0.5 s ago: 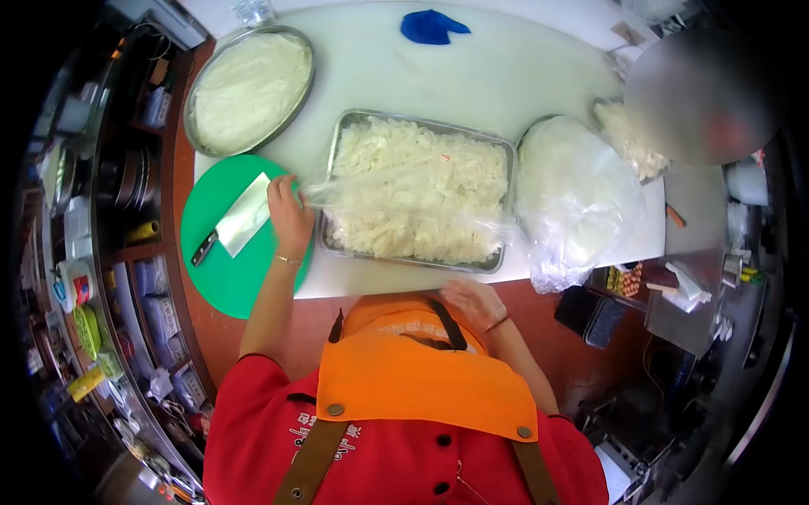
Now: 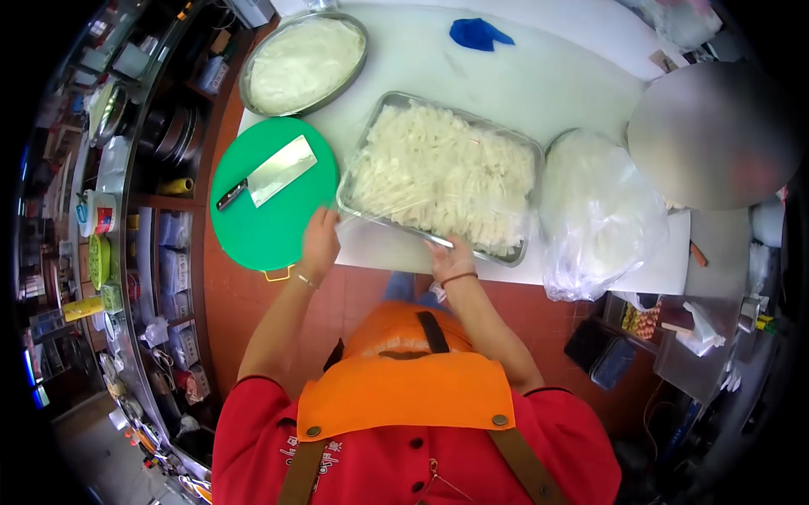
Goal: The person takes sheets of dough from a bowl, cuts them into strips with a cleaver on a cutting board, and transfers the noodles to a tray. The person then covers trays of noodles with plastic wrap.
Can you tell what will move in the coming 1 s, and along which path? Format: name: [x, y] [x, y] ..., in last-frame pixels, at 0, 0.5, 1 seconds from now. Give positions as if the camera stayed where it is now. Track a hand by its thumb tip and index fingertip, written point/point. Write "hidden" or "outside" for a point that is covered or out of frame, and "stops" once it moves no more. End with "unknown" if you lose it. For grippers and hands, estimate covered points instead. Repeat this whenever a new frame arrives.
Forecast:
clear plastic wrap sheet: [423, 212] [437, 217] [433, 228]
left hand: [330, 226]/[336, 219] [362, 258]/[350, 230] [338, 261]/[344, 258]
right hand: [446, 234]/[434, 238] [526, 219]/[510, 221] [507, 282]/[506, 285]

